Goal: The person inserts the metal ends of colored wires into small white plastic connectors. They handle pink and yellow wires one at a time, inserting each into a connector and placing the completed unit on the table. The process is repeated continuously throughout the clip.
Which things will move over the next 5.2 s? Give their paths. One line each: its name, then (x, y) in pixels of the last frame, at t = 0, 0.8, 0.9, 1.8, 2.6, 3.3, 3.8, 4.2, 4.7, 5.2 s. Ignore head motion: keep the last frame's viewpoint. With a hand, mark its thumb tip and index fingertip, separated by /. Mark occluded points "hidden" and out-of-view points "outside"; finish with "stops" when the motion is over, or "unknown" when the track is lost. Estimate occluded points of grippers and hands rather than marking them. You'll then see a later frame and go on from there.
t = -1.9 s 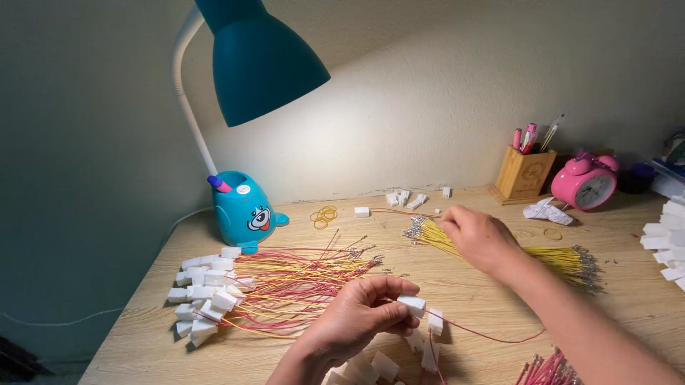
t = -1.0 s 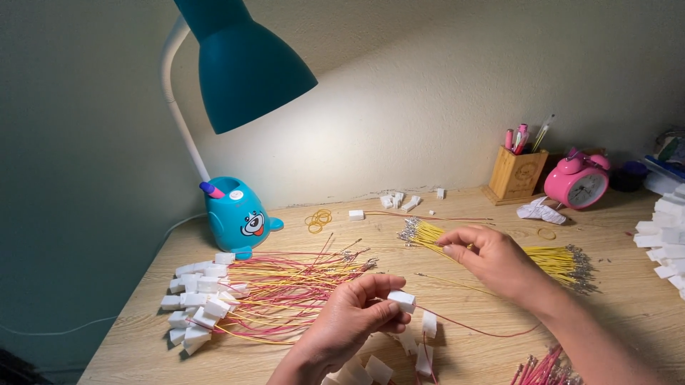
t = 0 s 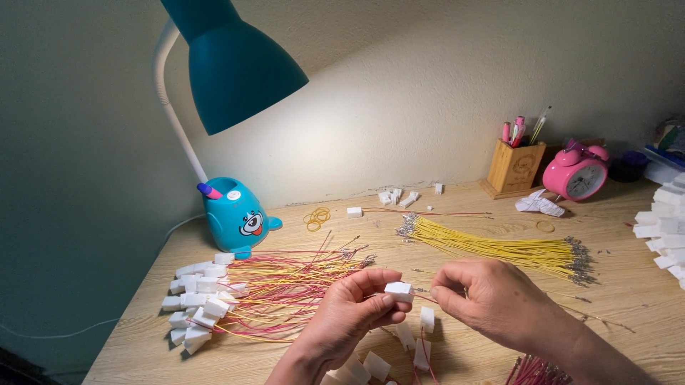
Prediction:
white connector with pink wire: (398, 292) (410, 299) (410, 297) (405, 292) (390, 278) (263, 252) (203, 282) hidden hidden hidden
yellow wire with metal ends: (449, 296) (454, 298) (455, 297) (448, 293) (427, 282) (315, 267) hidden hidden hidden hidden
yellow wire with metal ends: hidden hidden hidden hidden hidden hidden (448, 283) (463, 254) (453, 311) outside
left hand: (395, 296)/(398, 279) (405, 302)/(410, 284) (404, 302)/(408, 284) (402, 295)/(406, 279) (385, 279)/(391, 263) (258, 252)/(270, 239) (194, 287)/(205, 272) (275, 258)/(278, 232) (407, 331)/(440, 328) (412, 350)/(433, 340)
right hand: (434, 291)/(443, 306) (432, 296)/(442, 306) (429, 294)/(428, 307) (426, 292)/(431, 298) (430, 296)/(428, 309) (464, 291)/(452, 292) (455, 286)/(461, 287) (468, 254)/(476, 268) (443, 334)/(437, 331) outside

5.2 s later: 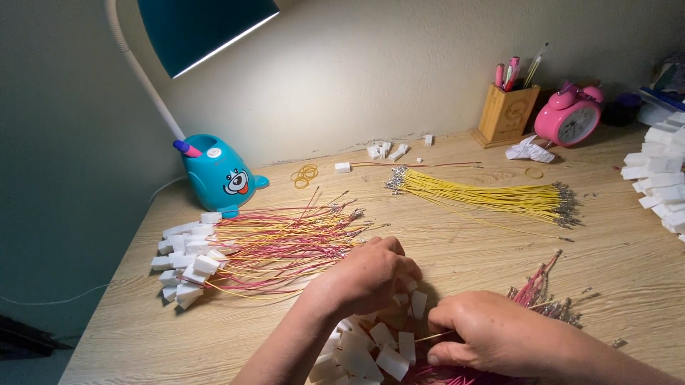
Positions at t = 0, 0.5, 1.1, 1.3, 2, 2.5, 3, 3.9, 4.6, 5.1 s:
white connector with pink wire: (407, 282) (403, 260) (420, 252) (411, 266) (363, 302) (364, 288) hidden hidden hidden hidden
yellow wire with metal ends: (437, 336) (467, 330) (500, 287) (476, 311) (486, 293) outside outside (439, 188) (452, 174) (416, 205)
white connector with pink wire: hidden hidden hidden hidden hidden hidden (397, 322) (381, 208) (368, 212) (376, 225)
left hand: (399, 292)/(419, 283) (403, 267)/(410, 264) (426, 261)/(434, 245) (423, 282)/(428, 262) (376, 324)/(382, 305) (374, 301)/(378, 291) (401, 340)/(372, 324) (369, 211)/(379, 201) (359, 214)/(360, 205) (373, 227)/(375, 212)
right hand: (430, 361)/(452, 347) (457, 347)/(451, 348) (492, 303)/(491, 301) (472, 324)/(484, 333) (487, 310)/(496, 307) outside outside (406, 203)/(398, 196) (450, 181)/(436, 178) (424, 204)/(432, 216)

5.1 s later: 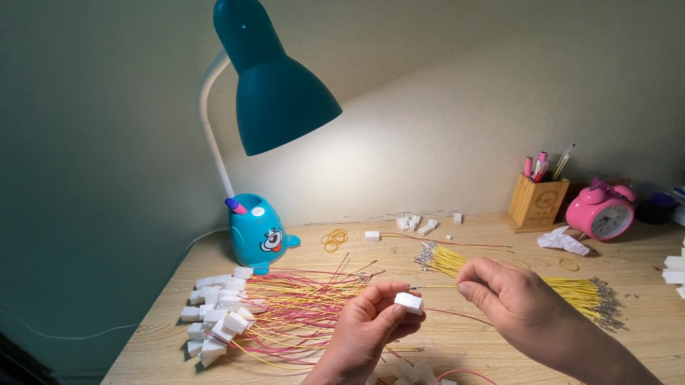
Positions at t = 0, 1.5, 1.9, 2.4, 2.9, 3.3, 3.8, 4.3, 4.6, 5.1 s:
yellow wire with metal ends: (452, 287) (467, 297) (465, 307) (461, 311) (464, 314) (461, 311) (439, 299) (300, 280) hidden hidden
white connector with pink wire: (409, 303) (414, 302) (417, 305) (418, 305) (426, 310) (421, 308) (409, 294) (242, 270) (236, 287) hidden
left hand: (406, 304)/(408, 288) (415, 307)/(414, 290) (417, 309)/(417, 292) (416, 308)/(420, 295) (427, 311)/(429, 307) (424, 312)/(425, 303) (407, 302)/(412, 287) (234, 272)/(244, 263) (219, 292)/(236, 275) (378, 342)/(388, 322)
right hand: (460, 287)/(467, 301) (459, 302)/(465, 311) (443, 306)/(450, 316) (444, 312)/(448, 320) (447, 315)/(451, 320) (439, 312)/(440, 318) (448, 302)/(440, 315) (443, 312)/(433, 305) (460, 379)/(461, 384) outside

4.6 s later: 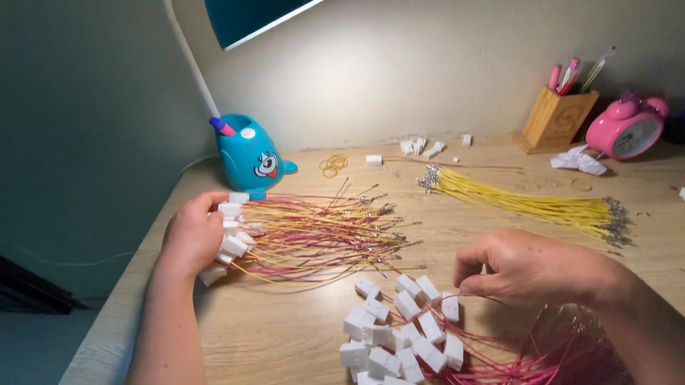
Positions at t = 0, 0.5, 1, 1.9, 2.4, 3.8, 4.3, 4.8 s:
white connector with pink wire: hidden hidden (428, 288) (386, 228) (418, 276) (412, 243) (416, 247) (412, 239)
left hand: (212, 215)/(229, 199) (380, 258)/(390, 240) (426, 301)/(432, 274) (413, 240)/(423, 240) (457, 295)/(453, 304) (409, 250)/(416, 229) (413, 249)/(420, 233) (410, 242)/(415, 225)
right hand: (461, 292)/(461, 296) (453, 298)/(462, 309) (492, 240)/(490, 256) (530, 332)/(537, 340) (544, 302)/(542, 310) (458, 201)/(452, 198) (445, 196)/(448, 197) (446, 191)/(450, 198)

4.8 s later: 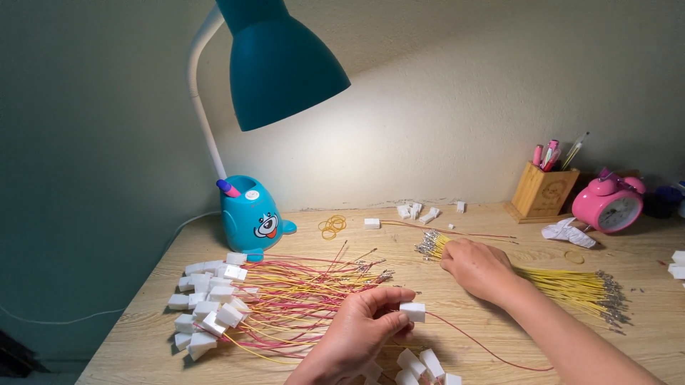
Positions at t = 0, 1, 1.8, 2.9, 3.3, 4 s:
white connector with pink wire: (412, 311) (414, 314) (416, 314) (425, 320) stops
yellow wire with metal ends: hidden (450, 236) (477, 309) (471, 320) (471, 328) (473, 325)
left hand: (411, 315)/(415, 296) (412, 317)/(417, 298) (414, 319)/(418, 301) (421, 327)/(426, 306) (425, 330)/(431, 309) (424, 326)/(434, 308)
right hand: (444, 260)/(448, 266) (449, 250)/(456, 258) (466, 310)/(470, 316) (462, 318)/(467, 324) (455, 331)/(452, 329) (459, 329)/(452, 334)

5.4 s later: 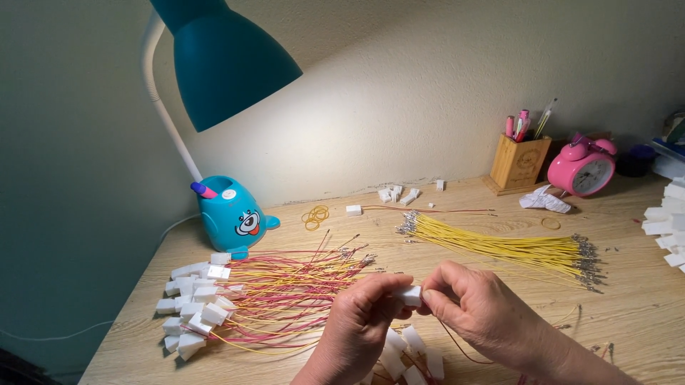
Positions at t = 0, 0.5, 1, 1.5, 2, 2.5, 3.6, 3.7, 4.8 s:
white connector with pink wire: (408, 295) (404, 290) (409, 295) (408, 296) (407, 293) (409, 293) (211, 274) (210, 274) hidden
yellow wire with metal ends: (449, 296) (448, 293) (449, 298) (447, 296) (447, 293) (449, 293) (278, 281) (274, 282) hidden
left hand: (402, 295)/(412, 285) (400, 288)/(410, 277) (400, 290)/(414, 284) (404, 294)/(412, 286) (400, 291)/(409, 280) (406, 297)/(411, 281) (193, 279)/(208, 263) (190, 285)/(208, 263) (418, 354)/(433, 341)
right hand: (425, 295)/(426, 304) (425, 293)/(428, 303) (429, 297)/(432, 302) (428, 297)/(432, 304) (424, 295)/(428, 301) (426, 291)/(429, 304) (449, 292)/(446, 295) (445, 336)/(451, 348) (466, 379)/(480, 378)

